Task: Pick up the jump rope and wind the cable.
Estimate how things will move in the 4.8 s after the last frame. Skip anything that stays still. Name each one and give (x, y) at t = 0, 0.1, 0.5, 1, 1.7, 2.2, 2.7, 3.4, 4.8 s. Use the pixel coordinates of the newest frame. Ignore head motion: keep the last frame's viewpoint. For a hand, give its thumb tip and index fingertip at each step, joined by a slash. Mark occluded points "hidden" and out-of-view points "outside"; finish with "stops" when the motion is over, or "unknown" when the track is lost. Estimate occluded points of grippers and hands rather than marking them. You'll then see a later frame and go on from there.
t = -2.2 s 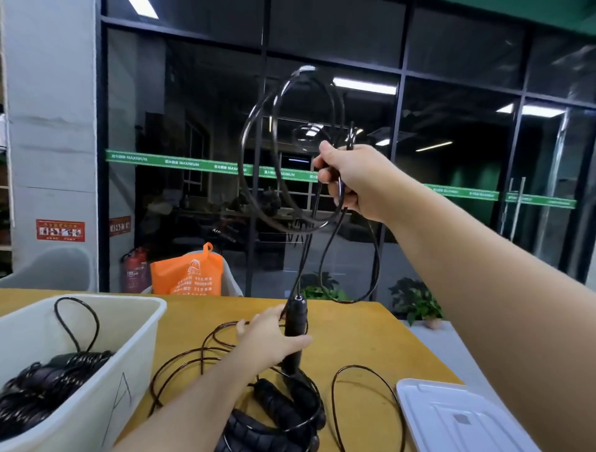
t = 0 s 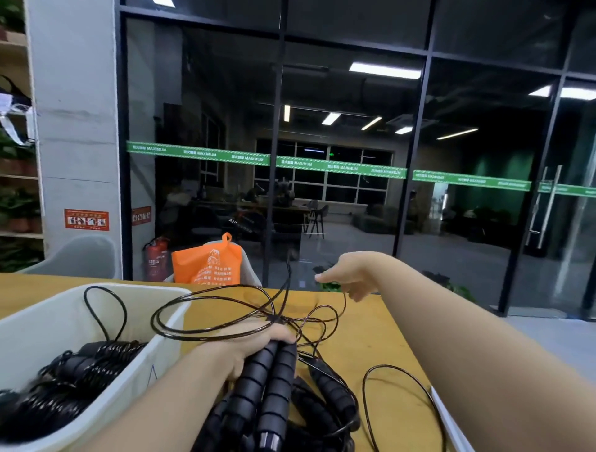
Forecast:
black jump rope with foam handles: (266, 382) (270, 387) (308, 393) (313, 401) (357, 380) (374, 377) (388, 363) (383, 405) (402, 377)
right hand: (314, 281)/(335, 272) (311, 285)/(326, 279) (310, 344)/(315, 351) (310, 407)/(317, 367) (376, 406)/(375, 386) (399, 406)/(390, 383) (398, 402)/(394, 375) outside/(338, 420) (391, 391)/(367, 366)

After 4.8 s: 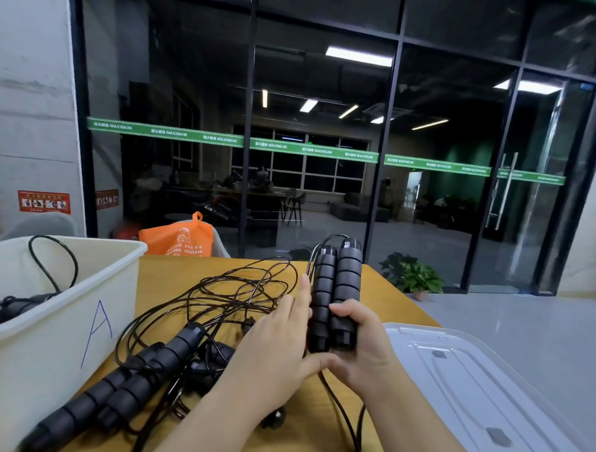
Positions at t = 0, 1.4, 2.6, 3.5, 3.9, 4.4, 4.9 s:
black jump rope with foam handles: (335, 296) (342, 293) (308, 305) (271, 332) (283, 327) (312, 308) (324, 305)
left hand: (347, 357)/(308, 264) (337, 334)/(313, 357) (257, 299)/(255, 315) (262, 299)/(238, 307) (271, 292)/(253, 303) (336, 323)/(322, 332) (321, 336)/(317, 344)
right hand: (325, 308)/(307, 292) (326, 284)/(309, 295) (294, 353)/(289, 339) (292, 370)/(291, 329) (296, 376)/(303, 339) (322, 323)/(329, 318) (327, 329)/(331, 318)

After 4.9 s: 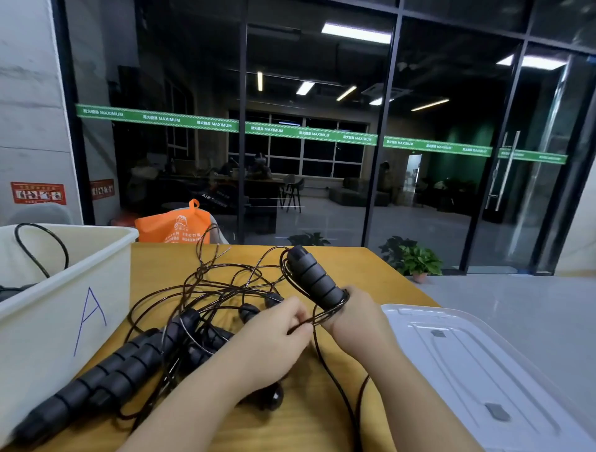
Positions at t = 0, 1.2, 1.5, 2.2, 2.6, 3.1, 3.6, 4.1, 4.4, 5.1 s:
black jump rope with foam handles: (321, 287) (293, 296) (290, 299) (276, 283) (289, 282) (268, 284) (280, 285) (283, 290) (282, 295) (273, 287)
left hand: (318, 317)/(315, 326) (282, 320)/(306, 295) (288, 305)/(297, 313) (286, 269)/(272, 286) (289, 296)/(279, 265) (292, 276)/(282, 288) (303, 288)/(266, 275) (272, 291)/(250, 278) (290, 287)/(292, 302) (296, 287)/(266, 274)
right hand: (325, 312)/(329, 300) (286, 312)/(250, 320) (289, 304)/(262, 339) (311, 263)/(261, 313) (315, 261)/(261, 304) (289, 274)/(262, 308) (288, 351)/(281, 342) (297, 330)/(251, 326) unknown

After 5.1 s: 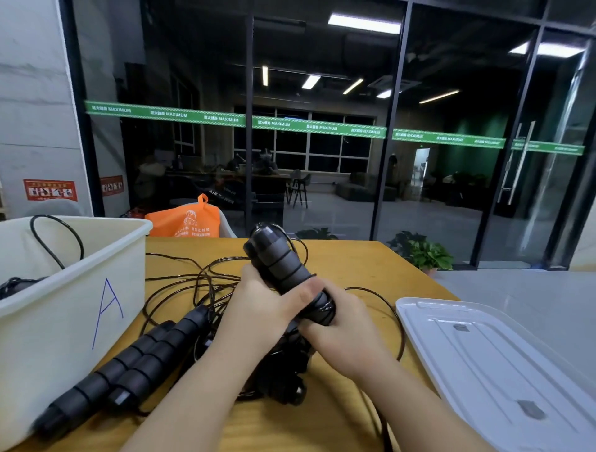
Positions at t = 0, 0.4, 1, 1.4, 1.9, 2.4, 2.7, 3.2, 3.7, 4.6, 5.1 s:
black jump rope with foam handles: (293, 278) (305, 278) (304, 279) (297, 285) (289, 279) (315, 273) (315, 273) (307, 279) (281, 269) (322, 288) (323, 275)
left hand: (318, 278)/(285, 265) (299, 280)/(292, 269) (297, 276)/(299, 273) (305, 260)/(304, 273) (319, 271)/(276, 269) (314, 290)/(313, 265) (314, 283)/(292, 291) (313, 283)/(298, 280) (282, 248)/(269, 283) (317, 299)/(307, 294) (288, 285)/(292, 291)
right hand: (300, 323)/(293, 299) (310, 325)/(300, 315) (316, 301)/(271, 308) (316, 303)/(273, 319) (288, 331)/(284, 279) (324, 332)/(317, 306) (324, 328)/(308, 306) (330, 328)/(281, 316) (297, 305)/(298, 263) (313, 319)/(305, 295) (349, 257)/(284, 290)

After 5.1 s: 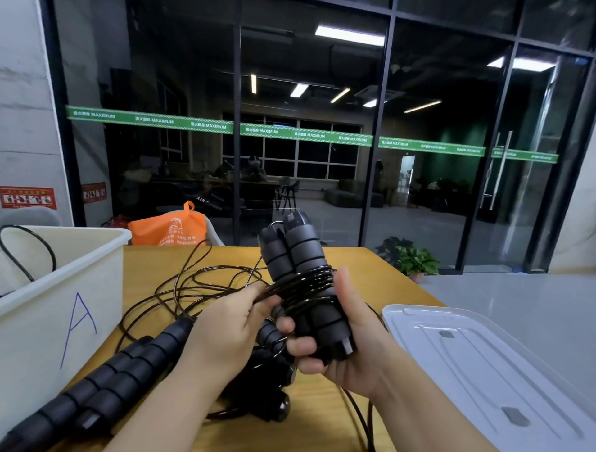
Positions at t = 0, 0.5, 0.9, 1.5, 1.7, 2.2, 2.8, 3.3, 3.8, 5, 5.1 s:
black jump rope with foam handles: (306, 285) (317, 284) (314, 288) (289, 325) (286, 366) (264, 350) (306, 302) (321, 295) (299, 294) (298, 282) (304, 283)
left hand: (271, 296)/(277, 302) (272, 274)/(283, 307) (271, 276)/(291, 286) (274, 337)/(261, 353) (262, 344)/(266, 347) (273, 280)/(282, 277) (320, 287)/(314, 267) (301, 296)/(274, 334) (286, 301)/(289, 293) (322, 289)/(288, 246) (315, 288)/(288, 243)
right hand: (332, 267)/(266, 302) (336, 259)/(275, 296) (333, 264)/(277, 293) (302, 329)/(272, 361) (287, 412)/(271, 368) (255, 393)/(266, 324) (294, 317)/(321, 309) (302, 305)/(311, 307) (316, 274)/(267, 300) (275, 322)/(296, 313) (281, 318)/(295, 319)

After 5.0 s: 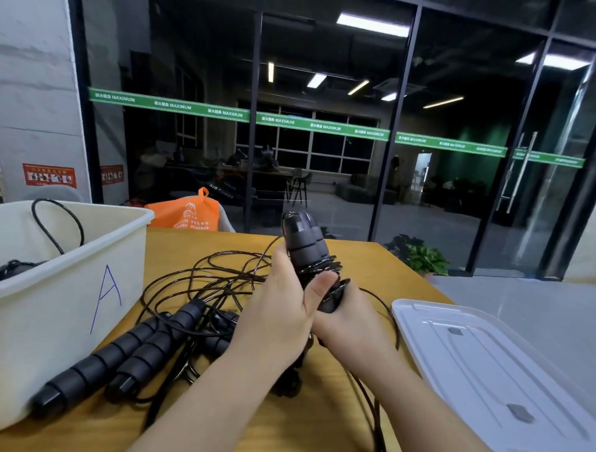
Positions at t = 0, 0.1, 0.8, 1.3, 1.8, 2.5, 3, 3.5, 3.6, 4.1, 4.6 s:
black jump rope with foam handles: (315, 268) (321, 270) (324, 276) (294, 268) (312, 261) (304, 272) (303, 264) (306, 276) (310, 277) (286, 288) (303, 301)
left hand: (341, 275)/(306, 233) (333, 274)/(306, 230) (306, 279)/(313, 270) (301, 245)/(291, 269) (327, 260)/(296, 262) (305, 270)/(307, 283) (322, 256)/(302, 283) (303, 259)/(282, 263) (303, 260)/(270, 250) (304, 251)/(288, 249) (300, 252)/(314, 254)
right hand: (290, 305)/(310, 298) (297, 302)/(310, 304) (328, 294)/(284, 316) (317, 280)/(290, 299) (315, 327)/(313, 296) (334, 328)/(275, 322) (283, 302)/(313, 265) (306, 331)/(300, 311) (312, 334)/(301, 310) (294, 307)/(304, 246) (325, 283)/(319, 254)

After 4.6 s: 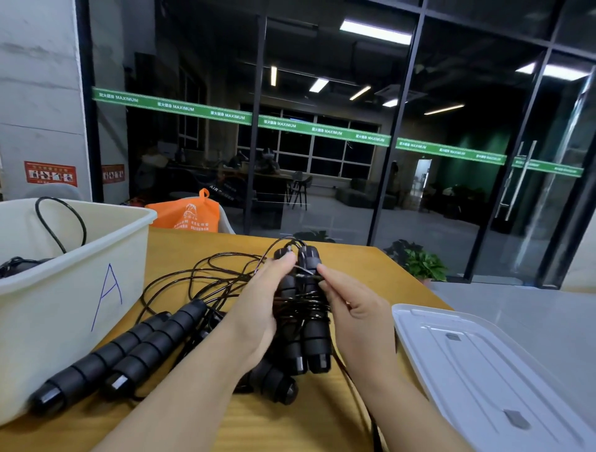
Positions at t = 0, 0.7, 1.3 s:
black jump rope with foam handles: (303, 303) (311, 316) (310, 317)
left hand: (301, 254)/(314, 257) (329, 287)/(316, 281) (305, 273)/(316, 285)
right hand: (325, 286)/(320, 257) (334, 278)/(327, 275) (348, 281)/(358, 253)

